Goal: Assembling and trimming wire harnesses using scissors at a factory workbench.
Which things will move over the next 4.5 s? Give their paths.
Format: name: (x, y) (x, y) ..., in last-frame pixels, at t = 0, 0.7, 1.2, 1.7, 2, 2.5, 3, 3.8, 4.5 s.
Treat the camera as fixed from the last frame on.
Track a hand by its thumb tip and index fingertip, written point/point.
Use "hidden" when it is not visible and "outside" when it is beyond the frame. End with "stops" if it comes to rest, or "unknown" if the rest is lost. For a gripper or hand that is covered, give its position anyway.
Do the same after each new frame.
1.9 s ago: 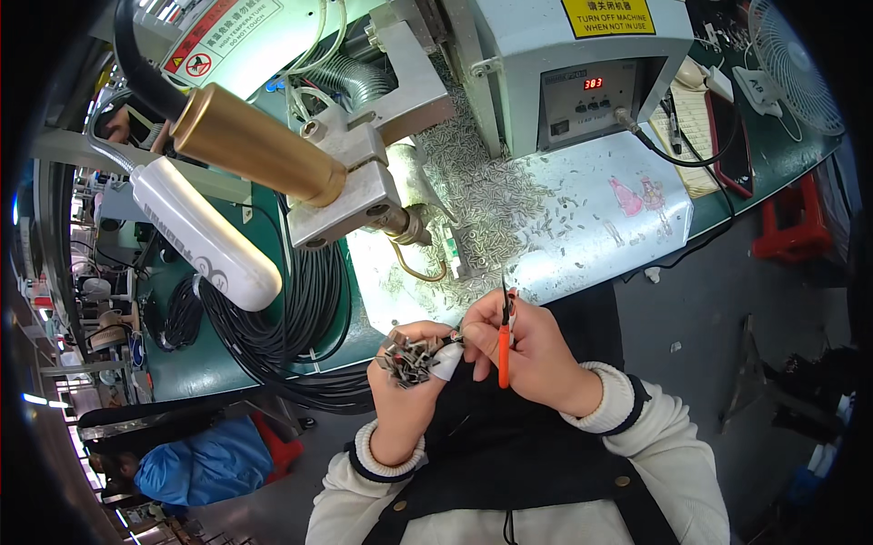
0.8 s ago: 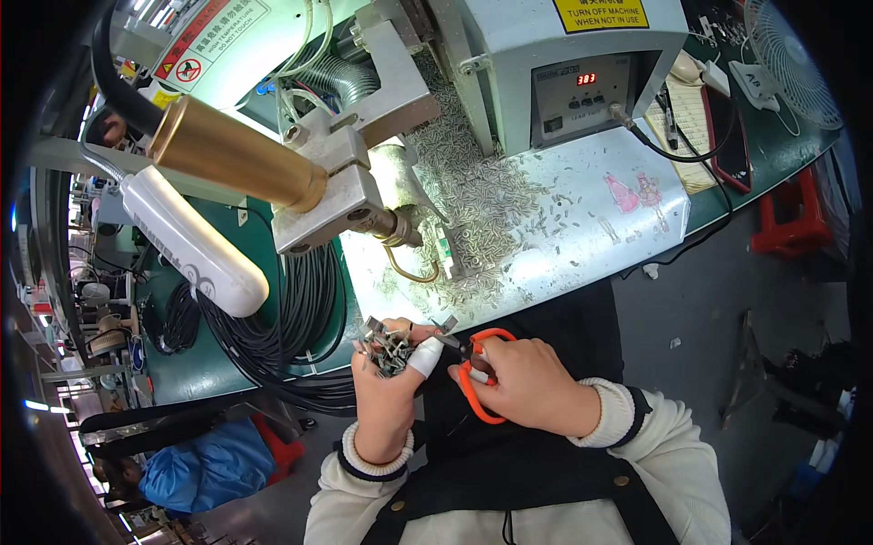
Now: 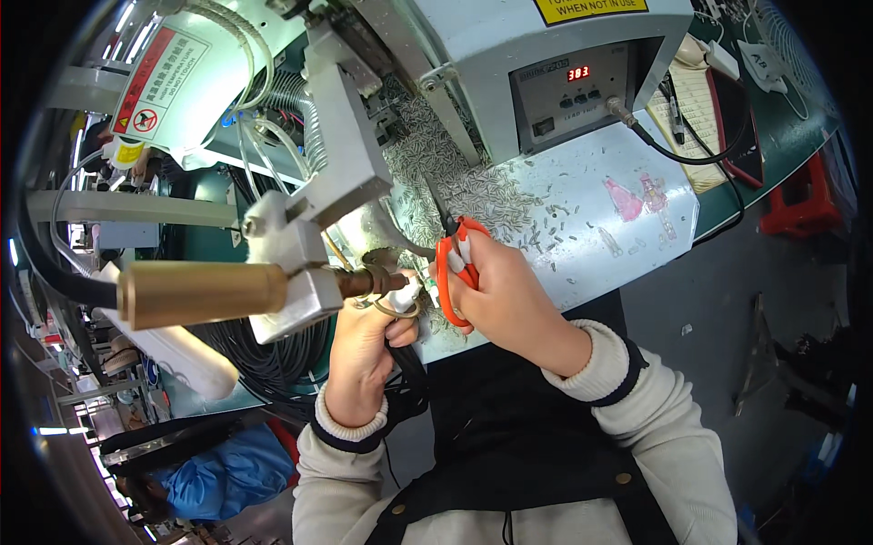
orange-handled scissors: (454, 245) (468, 265) (483, 336) (486, 356) (536, 363) (480, 369) (496, 359) (494, 321) (449, 252)
bundle of black cables with metal connectors: (386, 293) (376, 306) (398, 378) (384, 387) (401, 386) (403, 390) (393, 378) (375, 305) (388, 302)
left hand: (405, 288)/(407, 276) (410, 309)/(413, 294) (441, 380)/(442, 362) (435, 374)/(425, 364) (434, 373)/(412, 371) (445, 379)/(424, 361) (440, 376)/(435, 363) (409, 306)/(411, 297) (399, 294)/(400, 288)
right hand: (447, 274)/(459, 276) (450, 284)/(454, 282) (452, 365)/(451, 346) (454, 378)/(453, 353) (481, 369)/(487, 337) (477, 371)/(461, 357) (456, 373)/(468, 363) (470, 334)/(490, 331) (449, 274)/(462, 272)

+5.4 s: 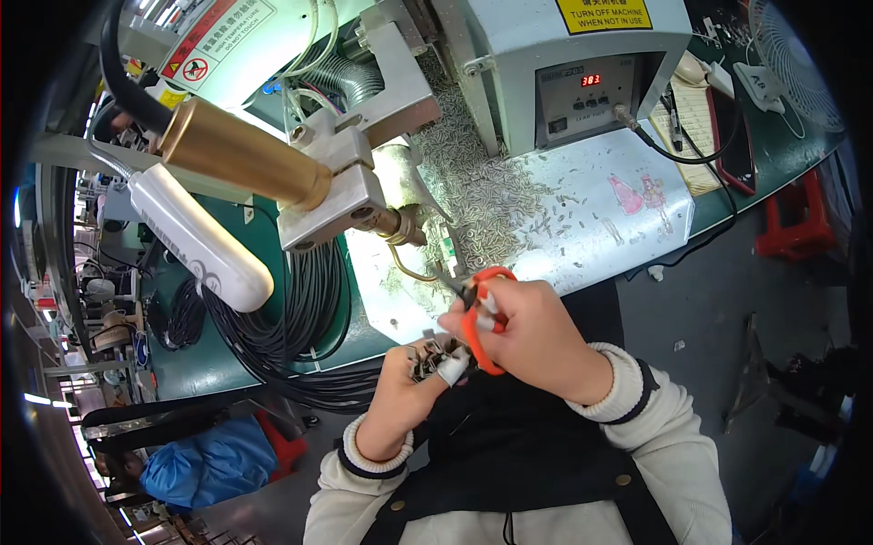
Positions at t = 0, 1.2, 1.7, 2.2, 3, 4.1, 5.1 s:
orange-handled scissors: (476, 308) (510, 342) (481, 356) (479, 235) (469, 231) (491, 308) (500, 375)
bundle of black cables with metal connectors: (428, 357) (406, 352) (400, 347) (398, 269) (398, 274) (433, 366) (412, 356)
left hand: (453, 350)/(462, 334) (452, 353)/(446, 337) (440, 340)/(436, 328) (426, 258)/(429, 256) (423, 266)/(419, 263) (461, 370)/(464, 346) (453, 361)/(452, 336)
right hand: (465, 332)/(466, 308) (480, 355)/(494, 341) (467, 371)/(496, 360) (464, 249)/(472, 259) (458, 244)/(468, 252) (454, 333)/(462, 331) (490, 351)/(479, 340)

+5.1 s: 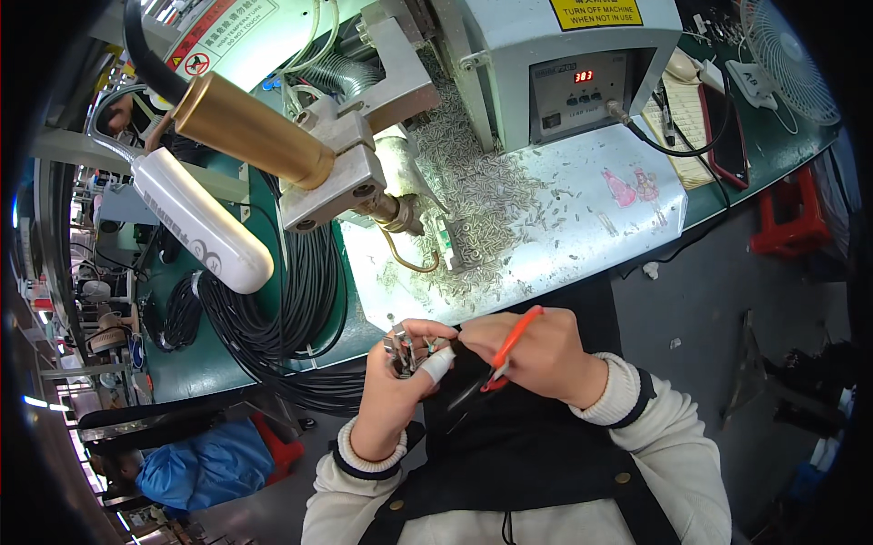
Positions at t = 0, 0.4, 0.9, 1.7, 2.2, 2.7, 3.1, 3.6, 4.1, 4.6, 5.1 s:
orange-handled scissors: (496, 368) (497, 363) (515, 353) (521, 302) (466, 221) (463, 226) (491, 282) (503, 250) (466, 221) (465, 224) (575, 314)
bundle of black cables with metal connectors: (408, 350) (423, 354) (411, 354) (396, 268) (393, 263) (394, 267) (392, 316) (389, 271) (395, 266) (393, 269) (310, 336)
left hand: (449, 355)/(447, 330) (465, 352)/(459, 338) (457, 354)/(450, 341) (424, 271)/(425, 264) (417, 252)/(418, 250) (414, 263)/(410, 262) (429, 320)/(426, 303) (421, 268)/(420, 264) (415, 251)/(417, 254) (417, 257)/(414, 251) (334, 320)/(335, 310)
right hand: (485, 344)/(474, 333) (491, 337)/(484, 332) (483, 359)/(503, 341) (485, 302)/(498, 303) (450, 237)/(457, 245) (448, 240)/(461, 250) (460, 291)/(469, 293) (472, 259)/(478, 266) (452, 233)/(456, 239) (455, 236)/(456, 243) (539, 286)/(544, 296)

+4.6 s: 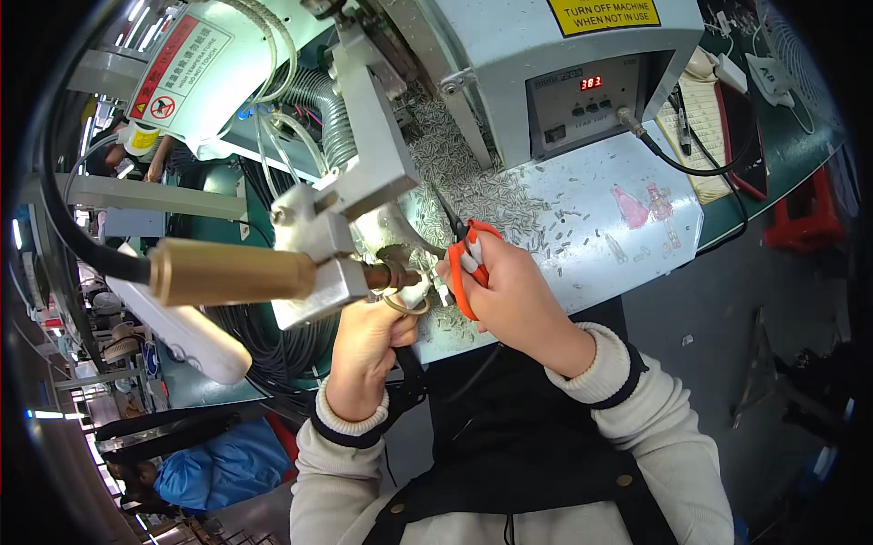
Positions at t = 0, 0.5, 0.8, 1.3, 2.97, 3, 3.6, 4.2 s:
orange-handled scissors: (462, 249) (575, 352) (469, 458) (468, 434) (552, 360) (543, 359) (503, 394) (501, 377)
bundle of black cables with metal connectors: (389, 298) (311, 368) (383, 446) (432, 437) (424, 368) (429, 367) (408, 373) (404, 392)
left hand: (413, 285)/(411, 276) (333, 353)/(333, 341) (386, 476)/(378, 425) (230, 328)/(236, 318) (452, 378)/(474, 363) (459, 378)/(479, 363) (441, 382)/(445, 365) (459, 384)/(450, 371)
right hand: (452, 263)/(453, 268) (538, 323)/(543, 331) (440, 447)/(426, 435) (455, 458)/(433, 449) (506, 365)/(501, 357) (501, 359)/(495, 351) (473, 367)/(463, 361) (469, 372)/(474, 364)

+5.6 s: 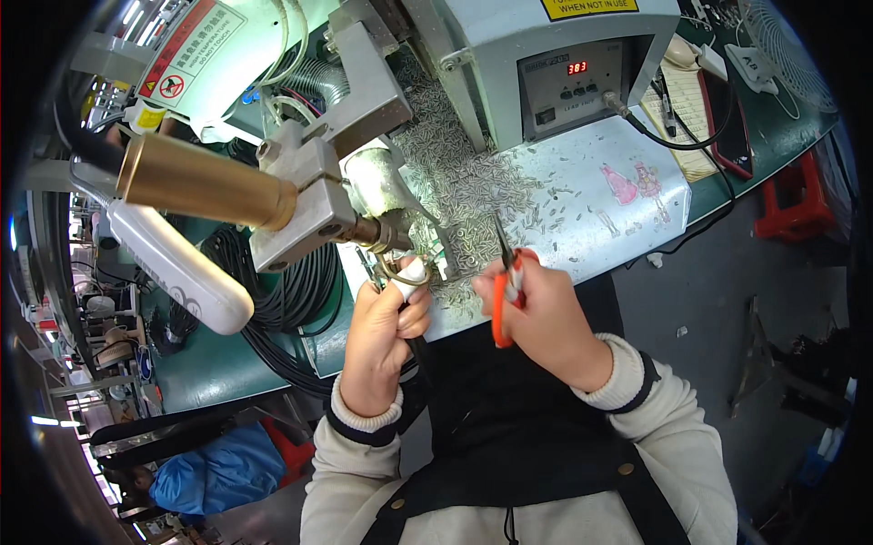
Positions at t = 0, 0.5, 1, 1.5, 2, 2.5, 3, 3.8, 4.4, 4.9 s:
orange-handled scissors: (506, 279) (456, 228) (457, 231) (502, 302) (495, 363) (498, 362) (492, 363) (475, 242) (459, 229) (479, 244)
bundle of black cables with metal connectors: (386, 274) (385, 274) (388, 279) (387, 330) (399, 357) (403, 376) (385, 373) (386, 269) (393, 281) (378, 288)
left hand: (412, 266)/(417, 264) (414, 264)/(414, 258) (414, 267)/(411, 264) (419, 322)/(435, 316) (434, 357)/(437, 337) (451, 365)/(442, 353) (436, 364)/(426, 352) (416, 260)/(417, 256) (414, 267)/(408, 267) (414, 281)/(422, 278)
right hand: (480, 288)/(495, 285) (448, 242)/(456, 251) (446, 246)/(454, 251) (460, 303)/(475, 301) (457, 333)/(449, 328) (470, 359)/(465, 349) (468, 382)/(490, 354) (458, 245)/(471, 256) (444, 241)/(445, 253) (453, 260)/(464, 268)

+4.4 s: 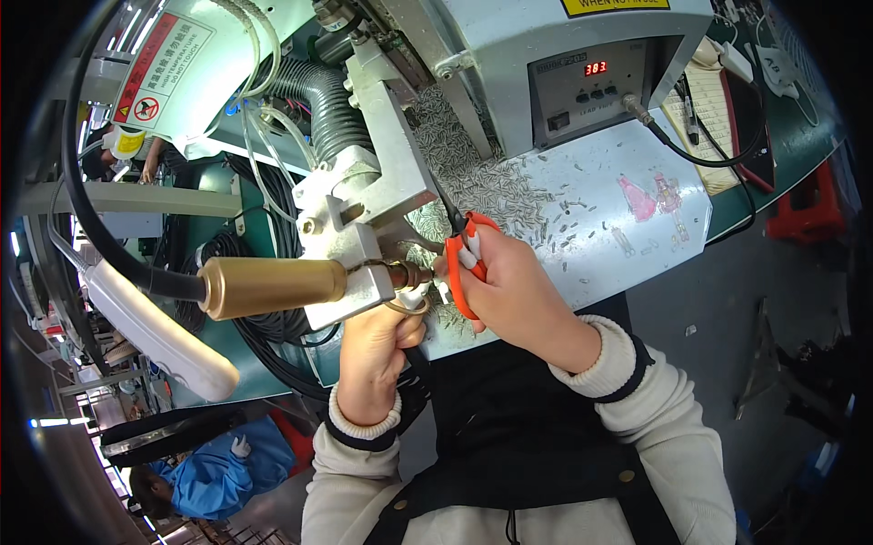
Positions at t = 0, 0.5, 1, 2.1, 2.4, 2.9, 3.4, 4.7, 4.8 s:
orange-handled scissors: (462, 245) (483, 265) (492, 324) (504, 370) (484, 374) (496, 281) (461, 242) (500, 406) (487, 430)
bundle of black cables with metal connectors: (393, 300) (378, 309) (440, 384) (391, 379) (387, 386) (385, 292) (389, 297) (375, 393) (375, 395)
left hand: (415, 284)/(409, 284) (415, 300)/(423, 296) (464, 378)/(473, 357) (436, 372)/(429, 358) (436, 373)/(424, 358) (415, 285)/(419, 276) (412, 284)/(413, 271) (420, 372)/(414, 358) (421, 373)/(414, 360)
right hand: (446, 260)/(448, 270) (455, 282)/(467, 289) (458, 345)/(463, 344) (479, 382)/(502, 362) (466, 393)/(504, 374) (468, 297)/(485, 299) (442, 258)/(457, 268) (474, 417)/(485, 437) (481, 429)/(506, 470)

